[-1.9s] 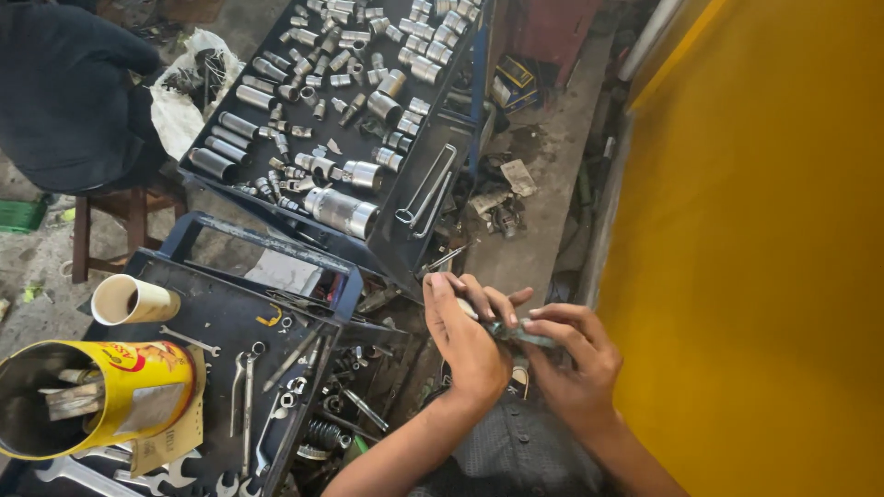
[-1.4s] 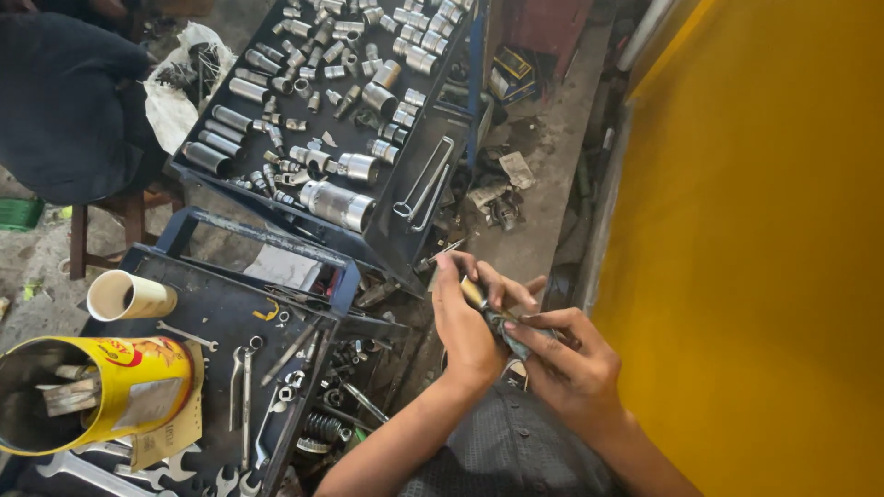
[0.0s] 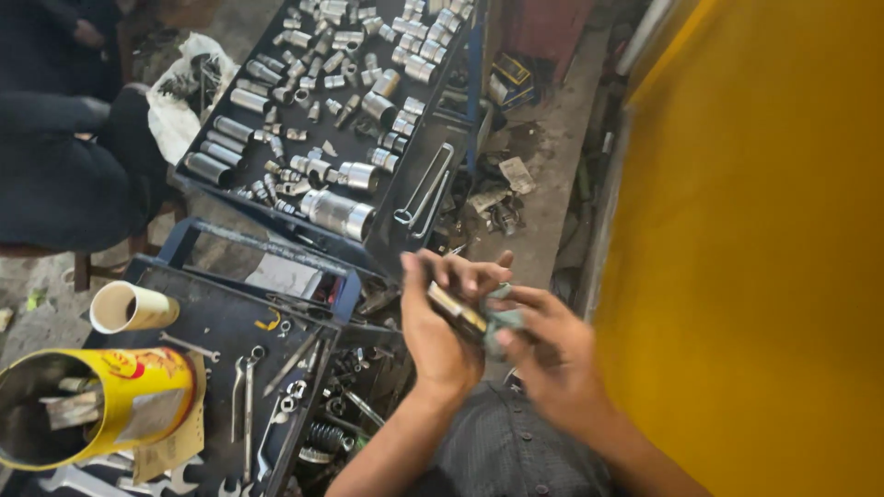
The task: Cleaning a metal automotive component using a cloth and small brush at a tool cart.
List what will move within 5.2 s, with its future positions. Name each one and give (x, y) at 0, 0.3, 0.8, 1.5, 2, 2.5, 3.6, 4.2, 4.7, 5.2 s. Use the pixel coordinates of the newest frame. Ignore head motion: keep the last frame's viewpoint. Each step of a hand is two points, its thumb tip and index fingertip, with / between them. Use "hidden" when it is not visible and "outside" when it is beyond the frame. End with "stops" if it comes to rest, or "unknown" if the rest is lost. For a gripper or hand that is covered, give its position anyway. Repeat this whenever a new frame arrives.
gray-green cleaning cloth: (506, 320) (522, 352) (526, 329) (533, 391) (511, 319) (529, 336) (552, 271) (516, 289) (486, 300) (438, 287)
slim metal socket: (456, 309) (497, 316) (498, 320) (511, 335) (486, 352) hidden (521, 306) (486, 324) (460, 322) (388, 294)
left hand: (397, 258)/(439, 279) (519, 280)/(528, 301) (489, 262)/(516, 254) (475, 257)/(520, 254) (465, 257)/(510, 266) (502, 277)/(523, 309) (527, 323)/(512, 310) (486, 299)/(503, 344) (475, 336)/(460, 320) (426, 304)/(422, 297)
right hand: (505, 334)/(496, 307) (490, 368)/(489, 318) (511, 346)/(509, 328) (520, 357)/(508, 370) (510, 339)/(506, 304) (502, 362)/(507, 338) (534, 261)/(535, 257) (513, 287)/(505, 256) (487, 288)/(490, 302) (441, 296)/(449, 299)

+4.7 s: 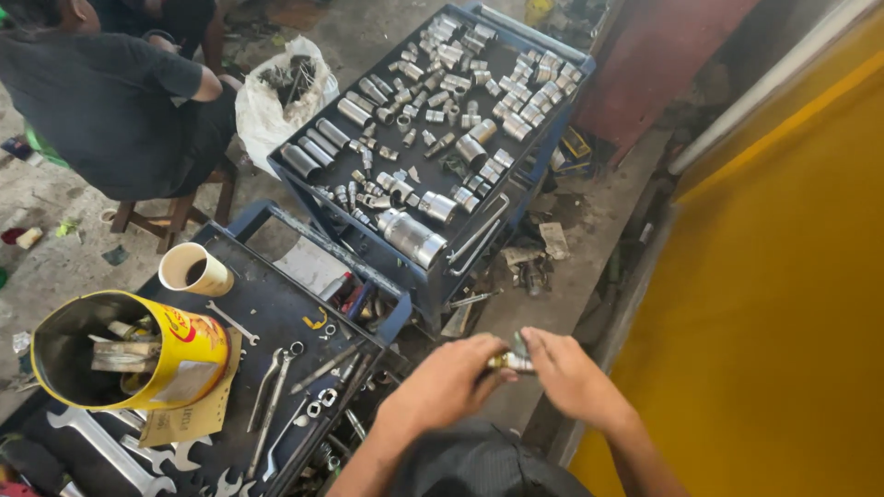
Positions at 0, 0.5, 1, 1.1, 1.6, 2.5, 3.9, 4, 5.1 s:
gray-green cleaning cloth: (522, 347) (485, 321) (491, 285) (498, 270) (536, 201) (536, 210) (517, 210) (509, 223) (508, 219)
slim metal socket: (510, 362) (462, 321) (444, 278) (441, 255) (385, 143) hidden (348, 139) stops
wide deep chrome socket: (354, 112) (354, 112) (354, 112) (354, 112) (354, 112) (354, 112) (484, 150) (520, 199) (506, 202)
left hand: (513, 379)/(501, 359) (473, 334)/(469, 327) (454, 280)/(449, 282) (449, 255)/(442, 251) (401, 141)/(387, 146) (333, 133)/(319, 134) (498, 181)/(464, 120) (523, 207)/(506, 146) (498, 220)/(501, 165)
right hand: (527, 336)/(524, 350) (487, 330)/(490, 336) (472, 269)/(490, 288) (476, 251)/(487, 265) (518, 195)/(535, 205) (527, 206)/(535, 219) (520, 194)/(504, 189) (521, 182)/(499, 198) (497, 210)/(500, 207)

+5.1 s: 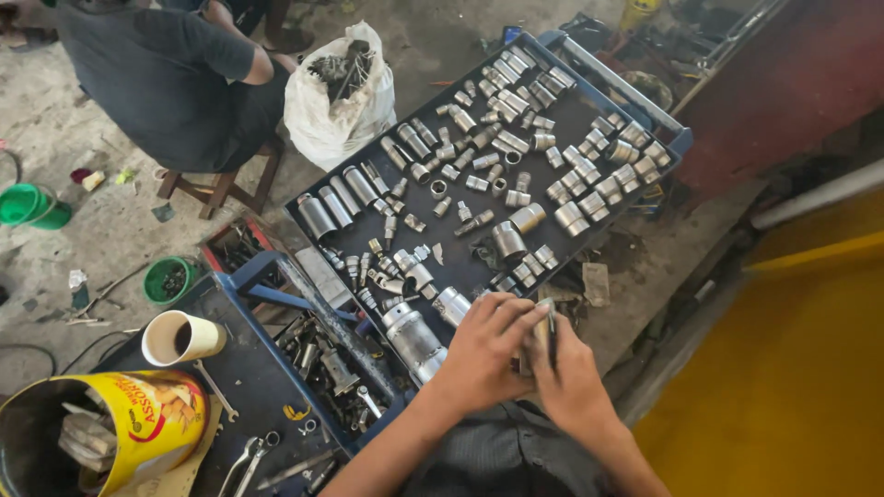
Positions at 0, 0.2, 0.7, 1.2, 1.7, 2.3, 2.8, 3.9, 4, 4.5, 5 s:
gray-green cleaning cloth: (541, 348) (550, 399) (533, 436) outside outside outside outside outside outside outside outside
wide deep chrome socket: (544, 331) (548, 345) (557, 432) outside outside outside outside outside outside outside outside
left hand: (527, 361)/(544, 306) (546, 386)/(549, 304) (522, 406)/(534, 360) (514, 445)/(507, 470) outside outside outside outside outside outside outside
right hand: (531, 337)/(536, 326) (542, 340)/(533, 353) (547, 415)/(533, 432) (529, 491)/(523, 484) outside outside outside outside outside outside outside

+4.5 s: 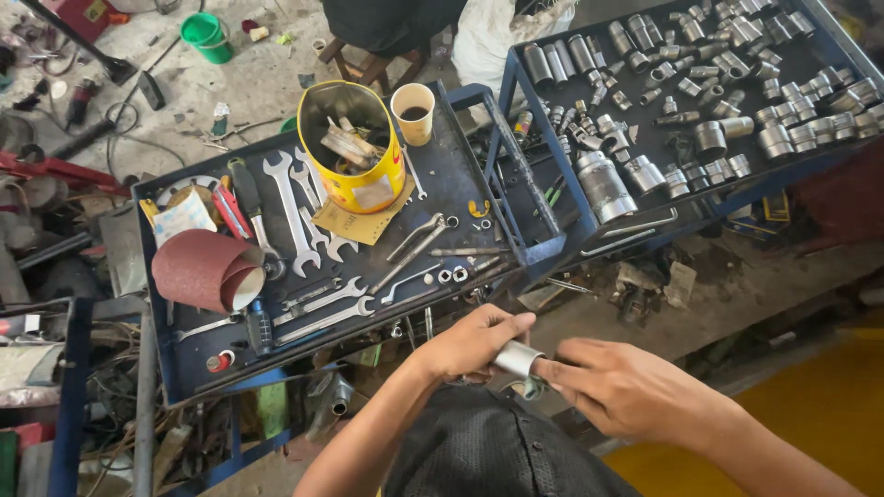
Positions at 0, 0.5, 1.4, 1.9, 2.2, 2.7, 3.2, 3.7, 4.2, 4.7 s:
gray-green cleaning cloth: (530, 385) (533, 359) (622, 314) (577, 368) (593, 360) (606, 341) (546, 412) (599, 422) (579, 407) (599, 378)
wide deep chrome socket: (517, 359) (516, 337) (502, 322) (539, 367) (573, 350) (585, 316) (593, 385) (620, 377) (627, 387) (632, 381)
left hand: (528, 316)/(517, 356) (521, 297)/(509, 331) (496, 267)/(512, 320) (568, 328)/(563, 355) (583, 317)/(566, 332) (600, 318)/(579, 296) (604, 406)/(625, 360) (629, 390)/(635, 355) (642, 361)/(644, 339) (622, 414)/(663, 334)
right hand: (566, 395)/(539, 368) (562, 368)/(537, 351) (660, 331)/(647, 306) (593, 402)/(571, 362) (606, 368)/(601, 336) (625, 349)/(615, 329) (614, 388)/(588, 373) (636, 377)/(593, 380) (644, 357)/(615, 356) (660, 356)/(616, 344)

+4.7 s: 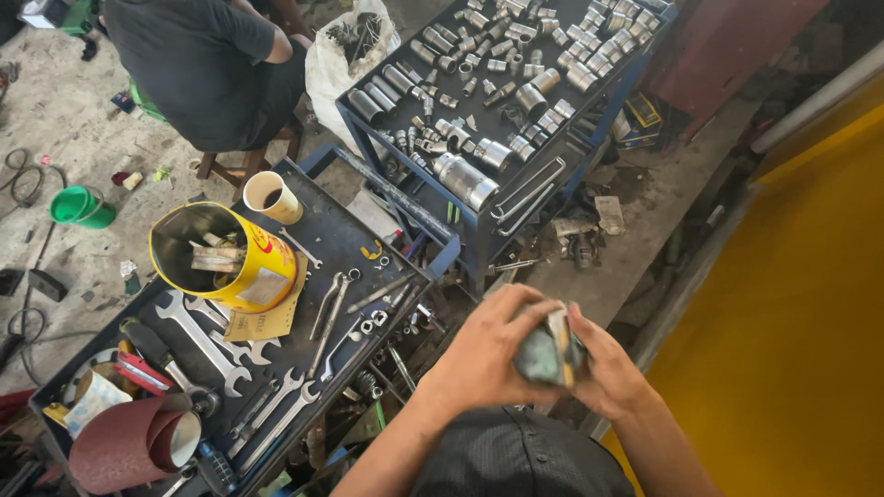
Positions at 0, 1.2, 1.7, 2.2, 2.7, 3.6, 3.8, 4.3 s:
gray-green cleaning cloth: (543, 355) (537, 369) (592, 371) (603, 359) (550, 334) (527, 319) (544, 314) (568, 315)
wide deep chrome socket: (562, 347) (557, 335) (579, 361) (581, 347) (537, 339) (508, 332) (522, 329) (535, 323)
left hand: (559, 384)/(553, 297) (548, 405)/(556, 312) (571, 395)/(556, 367) (573, 357)/(559, 343) (534, 310)/(523, 334) (509, 309)/(521, 320) (512, 306)/(520, 326) (518, 296)/(509, 326)
right hand: (580, 309)/(544, 316) (541, 345)/(530, 329) (618, 323)/(582, 342) (623, 334)/(601, 338) (546, 333)/(552, 329) (525, 331)/(526, 313) (535, 317)/(551, 306) (541, 315)/(554, 318)

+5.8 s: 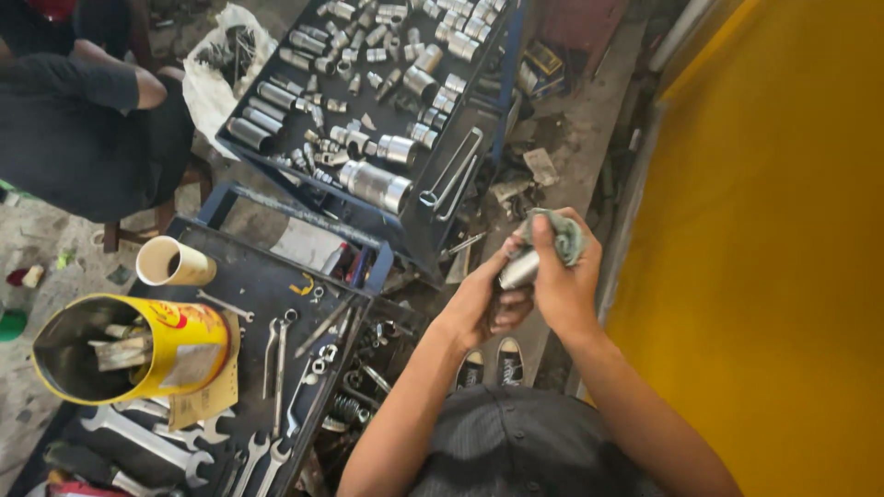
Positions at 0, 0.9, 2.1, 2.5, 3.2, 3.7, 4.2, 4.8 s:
gray-green cleaning cloth: (558, 235) (519, 298) (511, 319) (516, 322) (552, 262) (566, 262) (574, 328) (617, 300)
wide deep chrome socket: (522, 269) (517, 280) (531, 270) (537, 282) (555, 266) (540, 283) (525, 300) (523, 314)
left hand: (502, 244)/(518, 282) (511, 277)/(532, 267) (512, 274)/(525, 228) (532, 327)/(523, 241) (547, 303)/(521, 289) (541, 302)/(548, 287) (523, 314)/(523, 266) (511, 306)/(519, 283)
right hand: (537, 220)/(531, 230) (519, 306)/(520, 325) (521, 254)/(517, 274) (519, 253)/(523, 273) (591, 216)/(566, 241) (558, 243)/(540, 255) (548, 298)/(542, 297) (631, 266)/(602, 289)

